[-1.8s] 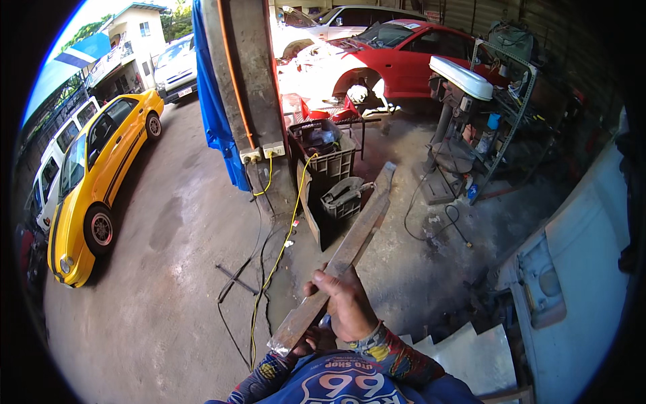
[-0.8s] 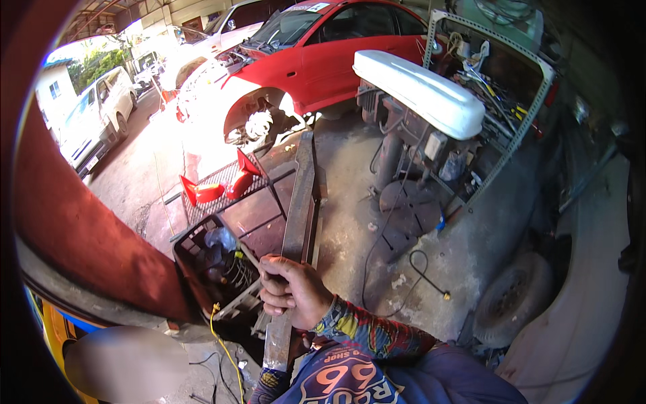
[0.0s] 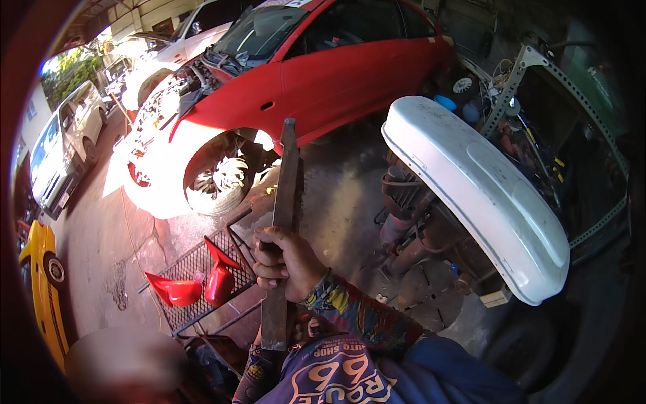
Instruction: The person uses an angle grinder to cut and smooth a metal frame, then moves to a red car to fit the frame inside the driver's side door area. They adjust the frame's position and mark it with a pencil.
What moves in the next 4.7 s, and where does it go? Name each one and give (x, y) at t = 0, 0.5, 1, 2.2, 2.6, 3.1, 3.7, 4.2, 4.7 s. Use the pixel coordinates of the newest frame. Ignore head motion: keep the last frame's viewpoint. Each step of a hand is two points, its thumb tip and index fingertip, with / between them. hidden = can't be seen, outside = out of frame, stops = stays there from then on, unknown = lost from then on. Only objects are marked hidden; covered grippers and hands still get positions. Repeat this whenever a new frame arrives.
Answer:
welded rectangular metal frame: (286, 222) (300, 135) (326, 79) (424, 63) (443, 69) (454, 76) (448, 85) (448, 93) (445, 96)
red car door: (341, 73) (341, 73) (341, 73) (341, 73) (341, 73) (352, 73) (343, 76) (345, 85) (367, 103)
left hand: (302, 310)/(303, 311) (302, 231)/(300, 235) (298, 154)/(296, 157) (354, 127)/(350, 133) (404, 69)/(402, 75) (394, 58)/(398, 63) (392, 60)/(392, 61) (401, 69)/(398, 67) (425, 74)/(421, 74)
right hand: (260, 230)/(268, 246) (290, 105)/(289, 112) (322, 73)/(324, 80) (426, 61)/(427, 62) (454, 60)/(450, 61) (459, 71)/(457, 71) (453, 85)/(456, 86) (451, 93)/(453, 94) (447, 97)/(450, 99)

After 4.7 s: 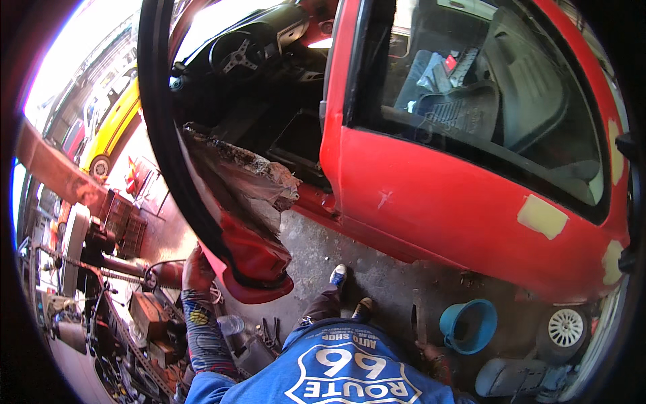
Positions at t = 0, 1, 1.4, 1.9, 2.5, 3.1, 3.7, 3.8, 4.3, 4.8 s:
welded rectangular metal frame: (419, 333) (365, 297) (352, 293) (350, 298) (322, 287) (300, 278) (280, 250) (267, 239) (230, 222) (225, 186)
red car door: (207, 187) (163, 227) (142, 235) (135, 241) (137, 248) (139, 244) (138, 251) (138, 248) (156, 128) (156, 128)
left hand: (196, 244)/(203, 237) (139, 309)/(130, 300) (109, 341)/(110, 347) (140, 322)/(140, 322) (147, 318)/(154, 326) (164, 326)/(159, 332) (167, 326)/(155, 332) (168, 326)/(156, 334) (228, 287)/(233, 284) (215, 212)/(219, 215)
right hand: (415, 340)/(414, 348) (368, 314)/(374, 317) (359, 312)/(366, 315) (355, 315)/(361, 316) (326, 304)/(333, 310) (305, 299)/(313, 297) (282, 268)/(290, 266) (271, 259)/(278, 259) (224, 235)/(230, 237) (213, 193)/(214, 192)

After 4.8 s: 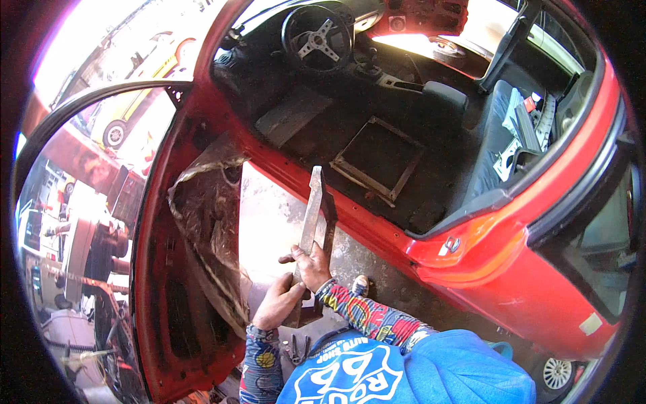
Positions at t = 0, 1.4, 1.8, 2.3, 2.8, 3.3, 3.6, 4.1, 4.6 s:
welded rectangular metal frame: (313, 242) (303, 143) (303, 147) (304, 142) (303, 143) (303, 142) (304, 144) (297, 153) (299, 154)
left hand: (304, 283)/(306, 283) (284, 130)/(275, 138) (283, 133)/(276, 142) (285, 137)/(279, 144) (283, 141)/(277, 148) (278, 148)/(272, 157) (283, 148)/(275, 157) (273, 150)/(264, 167) (271, 169)/(263, 171)
right hand: (293, 247)/(291, 243) (334, 294)/(334, 295) (356, 304)/(351, 301) (353, 308)/(348, 299) (350, 302)/(346, 303) (340, 285)/(342, 288) (410, 221)/(412, 225) (500, 195)/(509, 196) (467, 176)/(470, 175)

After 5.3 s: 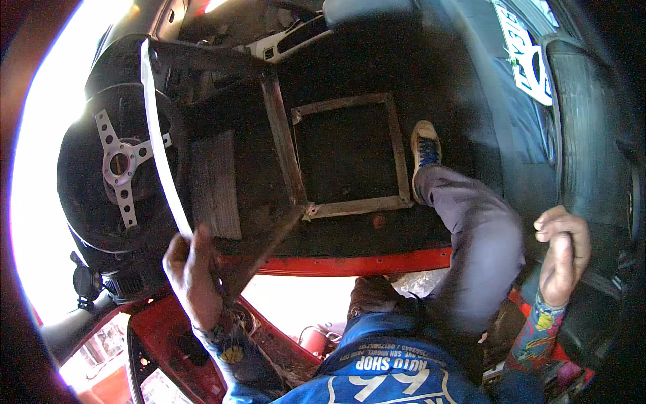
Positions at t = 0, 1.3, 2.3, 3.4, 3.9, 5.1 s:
welded rectangular metal frame: (222, 157) (210, 54) (208, 47) (189, 42) (208, 65) outside
left hand: (202, 227)/(208, 251) (180, 38)/(183, 48) (182, 46)/(184, 51) (183, 38)/(200, 49) (93, 145)/(96, 148) (82, 195)/(79, 194)
right hand: (564, 234)/(553, 232) (541, 249)/(551, 215) (533, 200)/(552, 156) (176, 76)/(187, 67) (182, 59)/(199, 43) (218, 29)/(235, 3)

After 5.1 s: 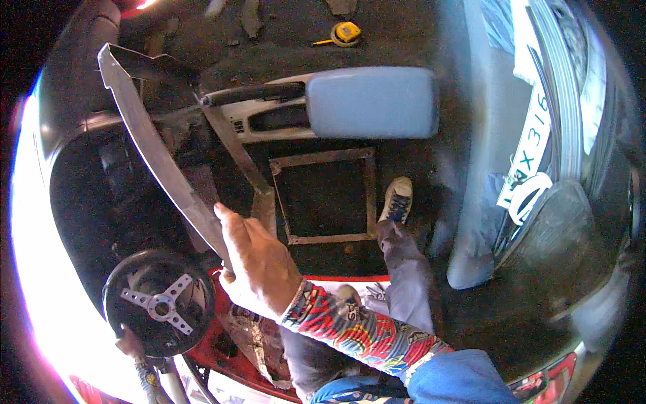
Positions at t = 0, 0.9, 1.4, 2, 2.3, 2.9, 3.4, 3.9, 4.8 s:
welded rectangular metal frame: (197, 157) (177, 146) (176, 71) (263, 32) (241, 35) (218, 48) (165, 44) outside outside
left hand: (126, 308)/(118, 302) (137, 289)/(125, 272) (110, 265)/(121, 264) (239, 170)/(244, 171) (222, 144)/(236, 151) (197, 143)/(203, 155) (154, 155)/(156, 185) (266, 21)/(239, 37) (315, 40)/(286, 77)
right hand: (228, 261)/(222, 209) (188, 231)/(182, 159) (159, 121)/(168, 63) outside outside outside outside unknown

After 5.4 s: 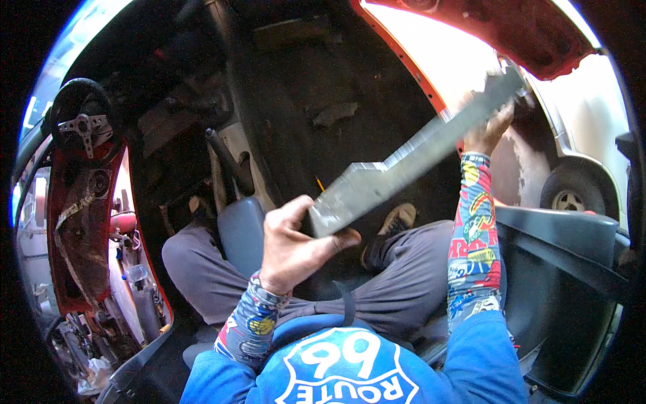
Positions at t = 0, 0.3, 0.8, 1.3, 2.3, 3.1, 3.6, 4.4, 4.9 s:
welded rectangular metal frame: (414, 162) (370, 133) (358, 133) (347, 155) (348, 157) (345, 158) (348, 158) (347, 164) (347, 164)
left hand: (350, 234)/(331, 216) (311, 186)/(307, 176) (322, 165)/(315, 174) (320, 191)/(312, 197) (322, 192)/(308, 199) (360, 179)/(355, 175) (358, 184)/(359, 178) (322, 188)/(321, 187) (320, 187)/(318, 189)
right hand: (477, 98)/(504, 97) (443, 116)/(440, 124) (415, 120)/(421, 117) (399, 136)/(406, 131) (392, 128)/(413, 125) (392, 187)/(394, 196) (388, 183)/(392, 187) stops

